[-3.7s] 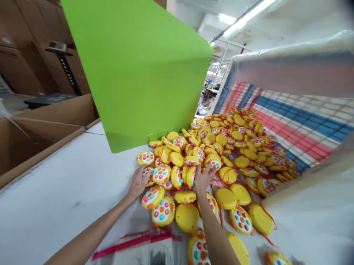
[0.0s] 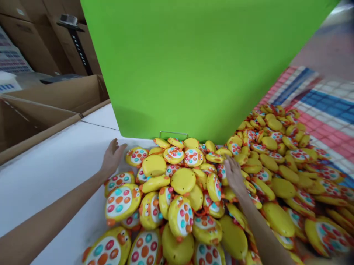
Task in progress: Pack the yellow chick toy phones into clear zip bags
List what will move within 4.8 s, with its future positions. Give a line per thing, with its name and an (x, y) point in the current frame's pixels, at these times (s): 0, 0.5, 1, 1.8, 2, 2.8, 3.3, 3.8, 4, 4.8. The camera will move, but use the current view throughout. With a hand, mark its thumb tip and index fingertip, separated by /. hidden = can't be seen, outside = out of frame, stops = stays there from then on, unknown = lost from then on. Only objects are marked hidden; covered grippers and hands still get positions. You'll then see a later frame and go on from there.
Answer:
yellow chick toy phone: hidden hidden hidden (189, 238) (189, 238) outside outside outside outside hidden
heap of yellow chick toy phones: (183, 188) (189, 217) (191, 199) (190, 185) (185, 185) stops
left hand: (126, 144)/(118, 139) outside/(145, 225) outside/(190, 244) (130, 191)/(129, 173) (111, 213)/(113, 190) outside outside outside outside outside
right hand: (227, 159)/(225, 153) outside outside/(216, 254) (209, 240)/(212, 221) (214, 227)/(211, 209) outside outside outside outside outside

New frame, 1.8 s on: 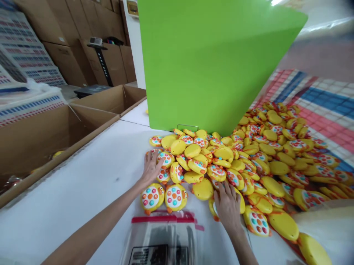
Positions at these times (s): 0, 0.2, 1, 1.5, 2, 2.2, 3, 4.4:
yellow chick toy phone: (202, 189) (202, 189) (185, 210) (184, 213) (172, 217) (161, 214) (151, 234) (80, 182)
left hand: (164, 159)/(160, 151) (155, 168)/(153, 158) (178, 201)/(185, 201) (178, 224)/(179, 198) (169, 234)/(172, 204) (160, 224)/(167, 201) (161, 227)/(165, 208) (144, 208)/(144, 191)
right hand: (217, 192)/(218, 183) (220, 187)/(218, 177) (198, 228)/(183, 208) (187, 214)/(195, 195) (173, 217)/(186, 196) (168, 218)/(182, 194) (181, 230)/(182, 214) (174, 240)/(176, 225)

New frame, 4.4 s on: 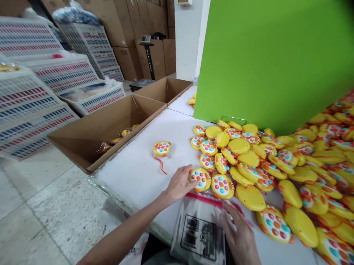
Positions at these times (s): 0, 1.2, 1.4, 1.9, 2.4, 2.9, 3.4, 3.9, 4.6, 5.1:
yellow chick toy phone: (200, 180) (211, 200) (213, 200) (171, 163) stops
yellow chick toy phone: (222, 185) (222, 185) (222, 185) (222, 185) (224, 185) (225, 185) (221, 196) (217, 193) (207, 197) (174, 156)
left hand: (197, 182)/(193, 169) (211, 196)/(208, 193) (213, 205)/(213, 190) (174, 167)/(176, 167) unknown
right hand: (222, 217)/(221, 206) (219, 206)/(218, 192) (219, 205)/(219, 194) (230, 199)/(232, 189) (228, 193)/(230, 182) (236, 198)/(238, 186) (229, 196)/(229, 185) (226, 200)/(226, 185) (219, 196)/(215, 189) (247, 202)/(263, 191)

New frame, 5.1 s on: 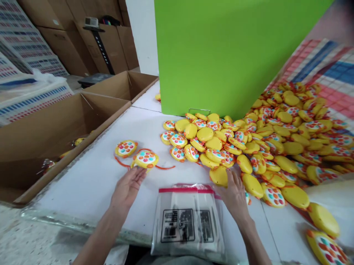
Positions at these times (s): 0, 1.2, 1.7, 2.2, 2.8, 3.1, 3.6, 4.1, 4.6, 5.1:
yellow chick toy phone: (145, 158) (149, 134) stops
yellow chick toy phone: (220, 176) (209, 186) (214, 195) (226, 208) (213, 192) (198, 183) (190, 179) stops
wooden-handled craft knife: hidden hidden hidden outside (245, 222) (227, 204) (213, 201) stops
left hand: (138, 170)/(138, 166) (206, 180)/(206, 176) (212, 192)/(214, 185) (224, 203)/(224, 193) (213, 188)/(208, 178) (197, 179)/(193, 171) (190, 176)/(186, 168) (189, 178)/(185, 172) stops
right hand: (216, 184)/(226, 170) (233, 198)/(226, 200) outside outside/(330, 264) (243, 225)/(236, 215) (220, 204)/(220, 202) (205, 197)/(206, 204) (206, 196)/(206, 202) (205, 198)/(205, 204) (204, 198)/(204, 204)

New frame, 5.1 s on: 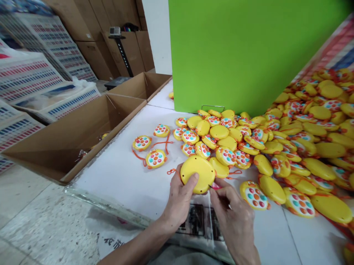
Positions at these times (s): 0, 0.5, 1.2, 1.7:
yellow chick toy phone: (197, 174) (196, 182) (205, 188) (201, 186)
wooden-handled craft knife: (221, 197) (238, 215) (262, 240) (262, 240)
left hand: (198, 173)/(194, 165) (193, 179)/(201, 189) (190, 184)/(196, 187) (199, 191)/(196, 176)
right hand: (212, 192)/(213, 199) (250, 217)/(250, 211) (214, 182)/(211, 181) (211, 188)/(207, 183)

